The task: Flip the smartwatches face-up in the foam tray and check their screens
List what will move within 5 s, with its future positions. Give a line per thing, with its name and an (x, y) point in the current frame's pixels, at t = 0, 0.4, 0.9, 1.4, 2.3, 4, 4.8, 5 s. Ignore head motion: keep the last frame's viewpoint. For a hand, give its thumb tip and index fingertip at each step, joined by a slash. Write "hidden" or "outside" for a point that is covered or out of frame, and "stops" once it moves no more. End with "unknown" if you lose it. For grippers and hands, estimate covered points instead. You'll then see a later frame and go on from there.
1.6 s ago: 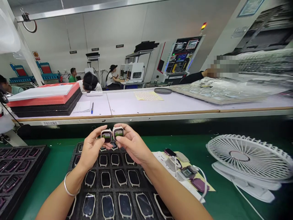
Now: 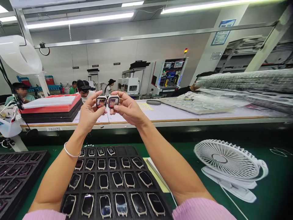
white-cased smartwatch: (101, 102) (102, 136) (103, 141) (102, 141) (103, 142) (98, 141) (124, 147) (123, 149)
white-cased smartwatch: (114, 102) (111, 136) (111, 140) (111, 141) (112, 141) (138, 143) (136, 145) (134, 147)
left hand: (107, 109)/(102, 92) (106, 141)/(103, 127) (105, 144)/(104, 134) (105, 143)/(103, 134) (104, 143)/(104, 135) (97, 139)/(100, 134) (125, 153)/(124, 145) (125, 155)/(123, 146)
right hand: (113, 108)/(112, 95) (112, 140)/(110, 129) (111, 144)/(110, 136) (111, 145)/(109, 136) (111, 144)/(110, 137) (132, 136)/(124, 137) (134, 150)/(131, 139) (133, 152)/(130, 144)

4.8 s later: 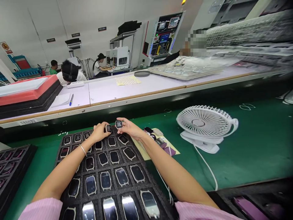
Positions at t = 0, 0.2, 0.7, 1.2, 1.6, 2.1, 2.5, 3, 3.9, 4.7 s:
white-cased smartwatch: (108, 128) (108, 130) (105, 132) (103, 134) hidden hidden hidden hidden hidden hidden
white-cased smartwatch: (119, 124) (119, 127) (115, 129) stops
white-cased smartwatch: (65, 152) (65, 152) (65, 152) (64, 150) (71, 127) (78, 135) stops
white-cased smartwatch: (76, 149) (76, 149) (76, 149) (76, 148) (81, 130) (84, 137) (86, 137) stops
left hand: (110, 133)/(109, 126) (111, 135)/(109, 127) (68, 141)/(65, 143) (66, 152)/(66, 148) (73, 130)/(73, 122) (82, 135)/(80, 127) (83, 138)/(81, 129) stops
right hand: (118, 129)/(115, 119) (118, 131)/(115, 124) (97, 142)/(93, 137) (75, 151)/(74, 148) (81, 129)/(80, 126) (87, 139)/(83, 131) (90, 138)/(84, 132) stops

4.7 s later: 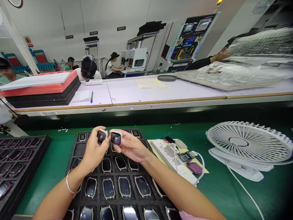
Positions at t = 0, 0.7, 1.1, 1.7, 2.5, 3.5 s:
white-cased smartwatch: (102, 136) (102, 136) (103, 132) (106, 133) (107, 134) (109, 136)
white-cased smartwatch: (116, 138) (117, 138) (118, 130) (118, 133) stops
left hand: (107, 138)/(104, 129) (109, 138)/(106, 129) (106, 129)/(102, 124) (107, 135)/(106, 126) stops
right hand: (121, 140)/(111, 132) (122, 141)/(111, 132) (121, 127)/(114, 124) (118, 136)/(115, 127) (117, 138)/(115, 128) (118, 134)/(116, 129)

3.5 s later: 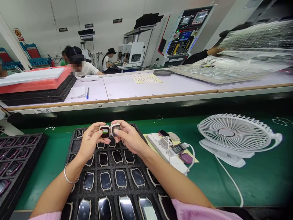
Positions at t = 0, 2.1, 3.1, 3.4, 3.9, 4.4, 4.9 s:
white-cased smartwatch: (105, 131) (97, 175) (100, 124) (101, 124) stops
white-cased smartwatch: (115, 130) (141, 176) (111, 124) (111, 125) stops
left hand: (104, 130)/(105, 125) (106, 185)/(95, 140) (101, 127)/(98, 115) (102, 129)/(99, 116) (102, 130)/(100, 118) (103, 130)/(101, 118) (105, 132)/(100, 118)
right hand: (114, 129)/(111, 125) (141, 180)/(125, 142) (113, 124)/(110, 116) (112, 130)/(110, 119) stops

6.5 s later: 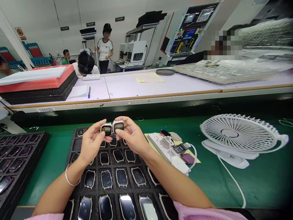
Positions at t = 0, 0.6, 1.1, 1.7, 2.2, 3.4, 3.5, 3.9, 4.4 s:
white-cased smartwatch: (106, 130) (104, 117) (91, 74) (91, 60) (91, 55) (93, 73) (93, 73) (92, 58) (92, 62)
white-cased smartwatch: (119, 127) (116, 116) (108, 71) (107, 55) (109, 52) (108, 71) (108, 71) (109, 57) (110, 61)
left hand: (106, 131)/(106, 120) (101, 120)/(103, 107) (98, 82)/(90, 58) (97, 68)/(88, 41) (96, 67)/(88, 34) (101, 81)/(92, 59) (100, 80)/(92, 59) (99, 70)/(89, 41) (102, 71)/(91, 47)
right hand: (115, 129)/(115, 120) (117, 112)/(114, 108) (111, 68)/(105, 60) (109, 69)/(105, 45) (111, 65)/(106, 40) (109, 81)/(106, 62) (109, 80)/(105, 61) (110, 68)/(106, 44) (109, 72)/(107, 51)

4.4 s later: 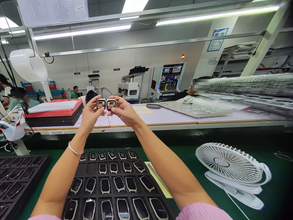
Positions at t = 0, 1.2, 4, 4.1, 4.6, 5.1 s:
white-cased smartwatch: (101, 104) (106, 149) (95, 154) (100, 148) (82, 160) (81, 169)
white-cased smartwatch: (111, 105) (115, 149) (116, 152) (114, 153) (95, 160) (91, 167)
left hand: (106, 109)/(101, 96) (108, 150)/(106, 143) (100, 160)/(95, 143) (100, 154)/(98, 142) (85, 166)/(84, 154) (83, 171)/(83, 156)
right hand: (110, 110)/(109, 99) (115, 150)/(113, 145) (114, 152)/(114, 147) (112, 152)/(112, 149) (95, 167)/(92, 155) (92, 170)/(91, 157)

